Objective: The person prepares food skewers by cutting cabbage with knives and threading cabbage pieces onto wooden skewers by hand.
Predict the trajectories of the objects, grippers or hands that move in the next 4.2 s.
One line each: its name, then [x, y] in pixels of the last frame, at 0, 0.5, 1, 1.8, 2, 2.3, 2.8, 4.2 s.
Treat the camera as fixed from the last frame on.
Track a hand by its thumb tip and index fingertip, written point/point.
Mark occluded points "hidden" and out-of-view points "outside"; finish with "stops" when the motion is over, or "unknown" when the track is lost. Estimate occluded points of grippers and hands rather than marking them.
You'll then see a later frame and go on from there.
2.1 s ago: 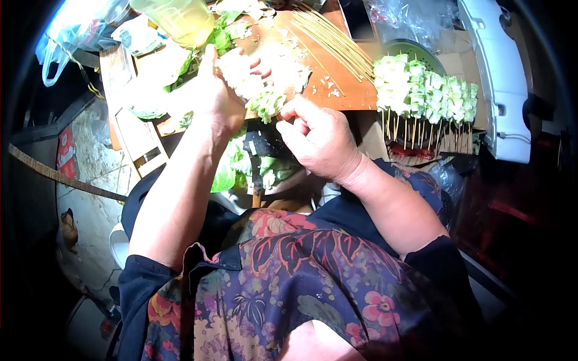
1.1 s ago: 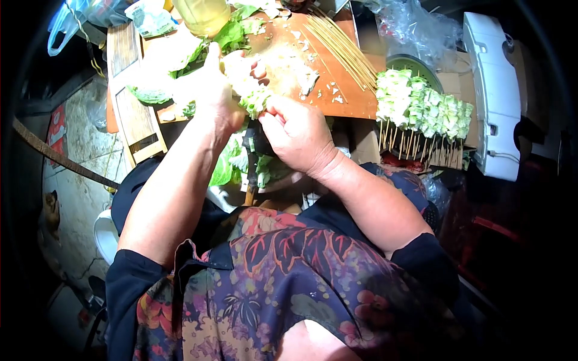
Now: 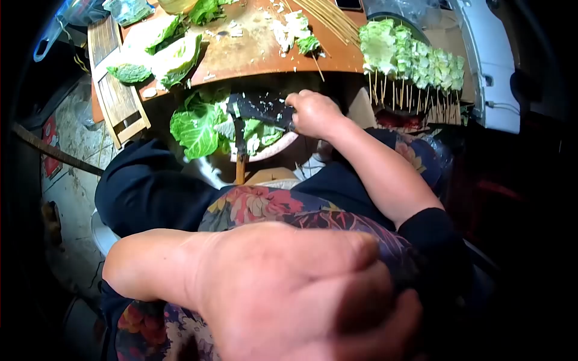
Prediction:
cleaver with wooden handle: [266, 109] [267, 110] [264, 102] [250, 34] [243, 41] [245, 44] [253, 45] [245, 43]
cabbage wedge: [178, 60] [178, 60] [178, 60] [207, 49] [217, 50] [218, 50] [223, 49] [217, 50]
left hand: [382, 328]/[399, 319] outside [128, 132]/[105, 66] [197, 51]/[183, 56] [217, 47]/[194, 51] [219, 48]/[194, 49] [224, 43]/[197, 43] [217, 44]/[196, 44]
right hand: [300, 112]/[292, 106] [302, 145]/[290, 137] [307, 138]/[294, 117] [276, 84]/[266, 55] [271, 87]/[265, 62] [272, 90]/[267, 66] [276, 85]/[271, 68] [277, 84]/[271, 73]

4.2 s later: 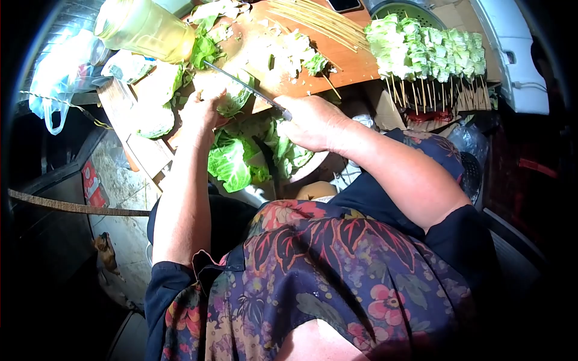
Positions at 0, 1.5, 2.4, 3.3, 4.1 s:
cleaver with wooden handle: [247, 88] [256, 62] [248, 76] [269, 58] [265, 63]
cabbage wedge: [227, 92] [193, 100] [192, 106] stops
left hand: [224, 89]/[206, 89] [236, 76]/[231, 66] [231, 87]/[219, 91] [247, 72]/[241, 70] [245, 75]/[229, 71]
right hand: [289, 123]/[282, 110] [283, 111]/[286, 102] [285, 116]/[284, 109] [306, 106]/[303, 99] [300, 102]/[298, 92]

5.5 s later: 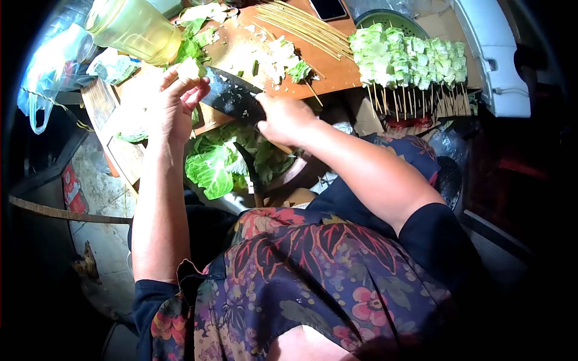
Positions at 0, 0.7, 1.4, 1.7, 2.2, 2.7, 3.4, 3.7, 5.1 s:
wooden skewer threaded with cabbage: [290, 62] [266, 56] [213, 106] [215, 105] [219, 100] [208, 103] [207, 101] [219, 99] [426, 61]
small pale cabbage chunk: [189, 70] [172, 74] [152, 77] [162, 74] [182, 70] [184, 83] hidden hidden hidden
left hand: [192, 76]/[188, 66] [178, 81]/[167, 74] [160, 78]/[146, 72] [172, 81]/[156, 67] [175, 73]/[171, 65] [161, 68]/[165, 64] [168, 71]/[172, 66] [181, 65]/[177, 57] [217, 84]/[215, 66]
right hand: [264, 123]/[264, 99] [283, 86]/[289, 87] [254, 137]/[256, 134] [249, 135]/[255, 134] [249, 130]/[255, 131] [236, 135]/[243, 134] [231, 127]/[236, 127] [255, 136]/[251, 129] [413, 91]/[410, 88]

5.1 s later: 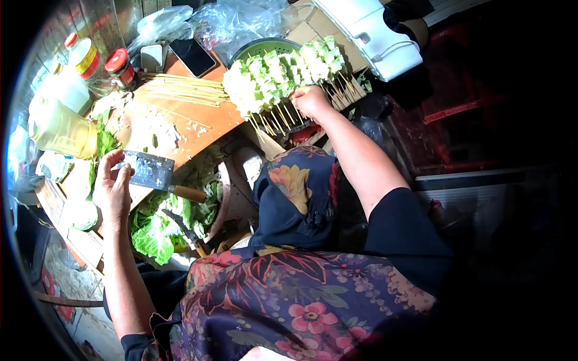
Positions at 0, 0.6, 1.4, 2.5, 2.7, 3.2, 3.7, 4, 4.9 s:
wooden skewer threaded with cabbage: [294, 70] [263, 74] hidden hidden hidden hidden hidden hidden hidden
cleaver with wooden handle: [150, 171] [150, 171] [145, 170] [136, 196] [138, 200] [137, 194] [126, 186] [123, 187] [133, 166]
cabbage wedge: hidden hidden [109, 187] [127, 184] [126, 184] [127, 184] [131, 190] [127, 195] [105, 200]
left hand: [125, 165]/[120, 151] [114, 166]/[112, 157] [104, 198]/[90, 188] [119, 186]/[121, 186] [118, 184]/[122, 185] [119, 181]/[122, 184] [120, 184]/[118, 188] [117, 184]/[115, 189] [136, 183]/[127, 173]
right hand: [292, 103]/[289, 101] [256, 113]/[253, 108] [181, 197]/[163, 175] [173, 219]/[161, 200] [173, 222]/[160, 204] [168, 216]/[159, 203] [153, 208]/[151, 205] [150, 206]/[144, 194] [160, 195]/[153, 174]

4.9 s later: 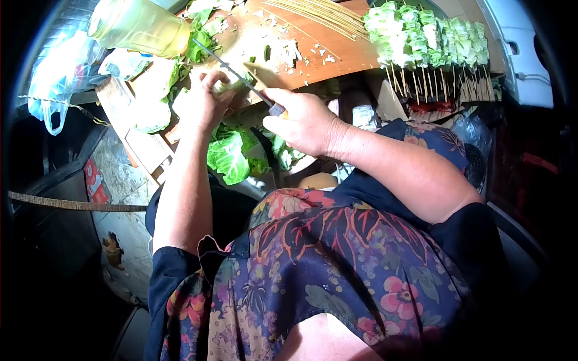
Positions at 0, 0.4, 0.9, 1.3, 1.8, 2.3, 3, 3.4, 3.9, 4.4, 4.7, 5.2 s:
cleaver with wooden handle: [238, 75] [244, 89] [244, 85] [240, 81] [236, 92] [233, 93] [232, 84] [236, 59] [233, 51] [223, 69] [225, 80] [223, 91]
cabbage wedge: [184, 103] [184, 103] [184, 103] [184, 103] [184, 103] [184, 103] [184, 103] [184, 103] [184, 103] [192, 107] [194, 112] [200, 126]
thick cabbage strip: [230, 81] [234, 81] [237, 78] [237, 73] [235, 80] [233, 81] [236, 75] [245, 50] [242, 49] stops
left hand: [231, 94]/[223, 81] [234, 88]/[226, 75] [237, 86]/[228, 73] [236, 93]/[228, 79] [232, 99]/[225, 91] [233, 99]/[224, 93] [231, 95]/[223, 84] [228, 68]/[221, 57] [229, 74]/[219, 53] [177, 110]/[186, 89] [184, 111]/[188, 93] [194, 137]/[193, 121]
right hand: [268, 119]/[263, 90] [277, 130]/[272, 106] [279, 120]/[278, 111] [275, 112]/[267, 92] [273, 129]/[262, 109] [271, 128]/[259, 108] [266, 114]/[256, 99] [265, 93]/[265, 91] [257, 91]/[261, 89] [256, 112]/[252, 96] [261, 123]/[263, 114] [257, 134]/[255, 108]

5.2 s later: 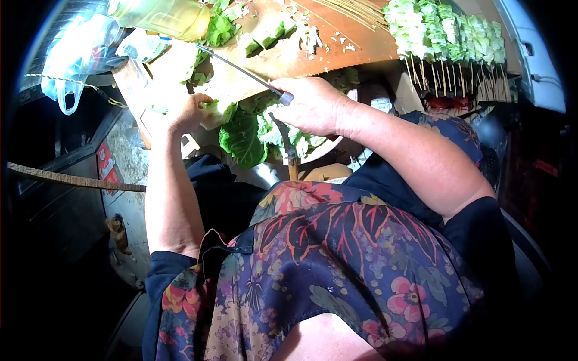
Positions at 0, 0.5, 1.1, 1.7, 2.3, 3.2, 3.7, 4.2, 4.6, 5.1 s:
cleaver with wooden handle: [243, 70] [247, 74] [247, 76] [247, 80] [250, 92] [246, 83] [238, 91] [230, 85] [227, 80] [247, 70]
cabbage wedge: [217, 108] [225, 91] [223, 88] [230, 87] [229, 89] [231, 85] [230, 85] [229, 86] [226, 86] [216, 87]
left hand: [210, 118]/[211, 103] [217, 96]/[218, 89] [214, 94]/[215, 89] [227, 85]/[226, 90] [222, 86]/[225, 89] [226, 85]/[227, 88] [224, 86]/[228, 87] [224, 86]/[227, 86] [228, 89]/[229, 90] [212, 88]/[213, 87]
right hand: [276, 114]/[275, 90] [281, 113]/[274, 93] [282, 118]/[277, 99] [283, 122]/[277, 115] [285, 131]/[279, 115] [277, 123]/[272, 104] [273, 128]/[268, 110] [262, 117]/[265, 109] [255, 110]/[254, 98] [285, 100]/[281, 82]

